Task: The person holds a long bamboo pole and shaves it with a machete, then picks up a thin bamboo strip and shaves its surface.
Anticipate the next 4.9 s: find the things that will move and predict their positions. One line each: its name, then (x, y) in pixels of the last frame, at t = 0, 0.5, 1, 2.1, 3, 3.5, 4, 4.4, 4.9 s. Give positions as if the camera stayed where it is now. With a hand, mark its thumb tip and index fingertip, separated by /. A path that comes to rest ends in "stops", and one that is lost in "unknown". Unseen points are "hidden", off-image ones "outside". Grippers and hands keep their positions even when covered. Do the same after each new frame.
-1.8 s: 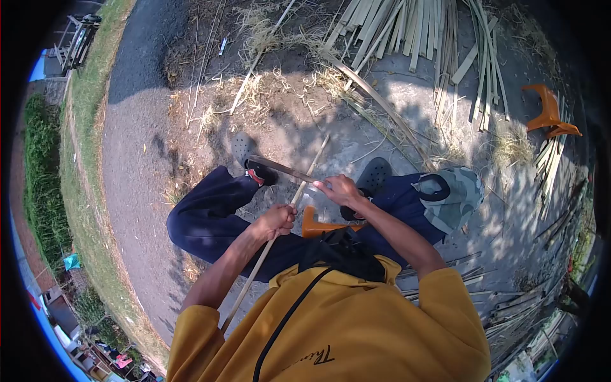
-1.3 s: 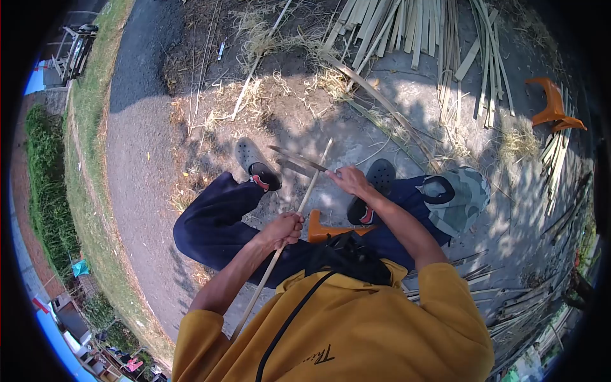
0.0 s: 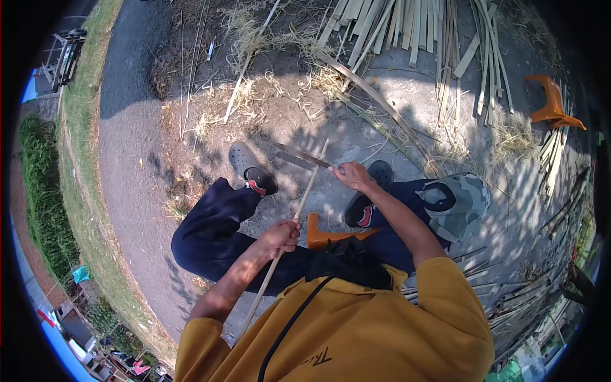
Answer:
machete: (311, 159) (313, 152) (319, 151) (336, 166) stops
long thin bamboo strip: (284, 245) (286, 240) (304, 228) (314, 211) stops
left hand: (297, 222)/(296, 225) (299, 219)/(299, 224) (307, 223)/(302, 235) (326, 212)/(315, 198) (331, 211)/(323, 198) stops
right hand: (328, 171)/(338, 174) (330, 164)/(341, 166) (332, 168)/(344, 165) (362, 190)/(365, 174) stops

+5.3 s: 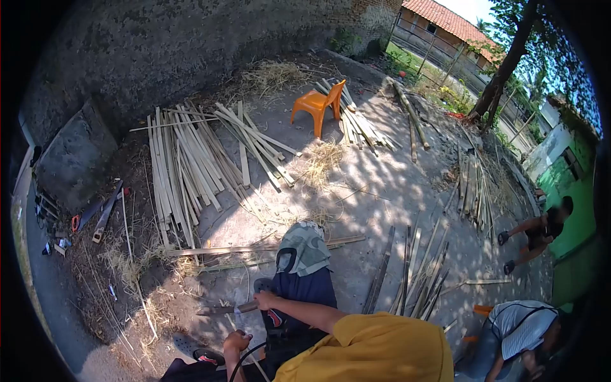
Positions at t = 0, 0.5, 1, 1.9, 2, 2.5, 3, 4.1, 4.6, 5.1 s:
left hand: (251, 334)/(243, 333) (253, 336)/(242, 331) (251, 335)/(242, 332) (251, 334)/(243, 331) (250, 334)/(244, 330) (241, 330)/(235, 325) (238, 337)/(233, 333) (239, 337)/(236, 331) (239, 339)/(236, 331) (244, 338)/(236, 332)

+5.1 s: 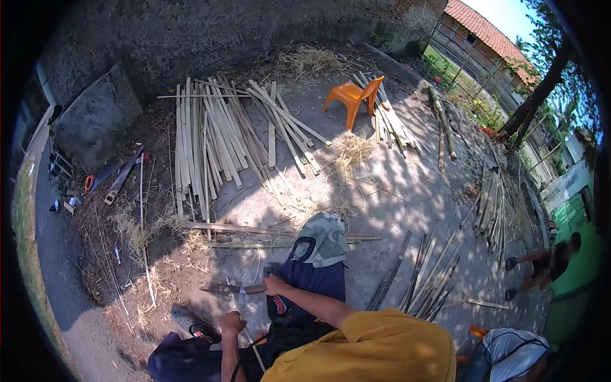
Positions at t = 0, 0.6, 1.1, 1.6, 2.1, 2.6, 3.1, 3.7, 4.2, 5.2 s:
machete: (239, 289) (239, 289) (239, 290) (239, 289) (226, 289) (218, 283) (175, 275) (160, 276) (155, 270) (152, 273)
long thin bamboo strip: (243, 328) (244, 328) (245, 328) (245, 329) (249, 330) (243, 325) (224, 325) (191, 309) (180, 284) (179, 282)
left hand: (245, 320)/(238, 313) (247, 318)/(239, 314) (247, 320)/(238, 315) (249, 318)/(246, 324) (239, 320)/(244, 327) (232, 311)/(237, 314) (203, 296)/(210, 295) (176, 283)/(184, 286) (172, 274)/(181, 286) (174, 279)/(178, 290)
right hand: (265, 290)/(262, 280) (265, 290)/(261, 279) (265, 290)/(262, 280) (267, 293)/(262, 279) (245, 297)/(243, 285) (237, 285)/(240, 276) (196, 272)/(202, 253) (179, 269)/(184, 245) (175, 263)/(186, 243) (175, 265)/(184, 249)

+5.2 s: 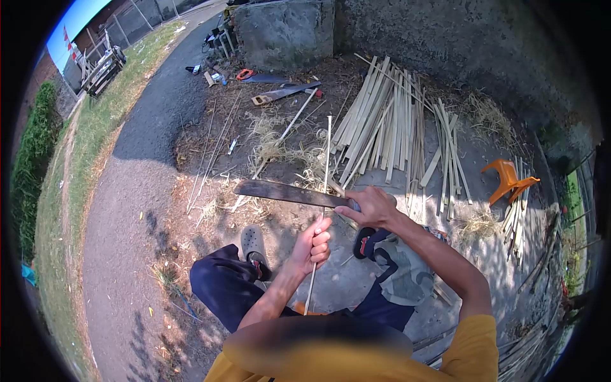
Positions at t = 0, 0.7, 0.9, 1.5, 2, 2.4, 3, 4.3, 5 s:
machete: (302, 196) (304, 196) (318, 168) (307, 193) (306, 200) (323, 179) (318, 177) (316, 183) (307, 201)
long thin bamboo strip: (322, 223) (323, 220) (329, 226) (320, 237) (320, 243) (325, 249) (322, 252) stops
left hand: (317, 216)/(317, 230) (322, 218)/(321, 234) (326, 227)/(325, 243) (324, 222)/(323, 239) (324, 225)/(323, 240) (330, 232)/(327, 246) (326, 230)/(324, 246) stops
right hand: (338, 209)/(350, 201) (344, 202)/(355, 195) (348, 187)/(358, 179) (343, 205)/(353, 199) (341, 209)/(352, 200) (349, 196)/(364, 189) (346, 194)/(359, 194) (349, 201)/(361, 194) (344, 210)/(357, 202)

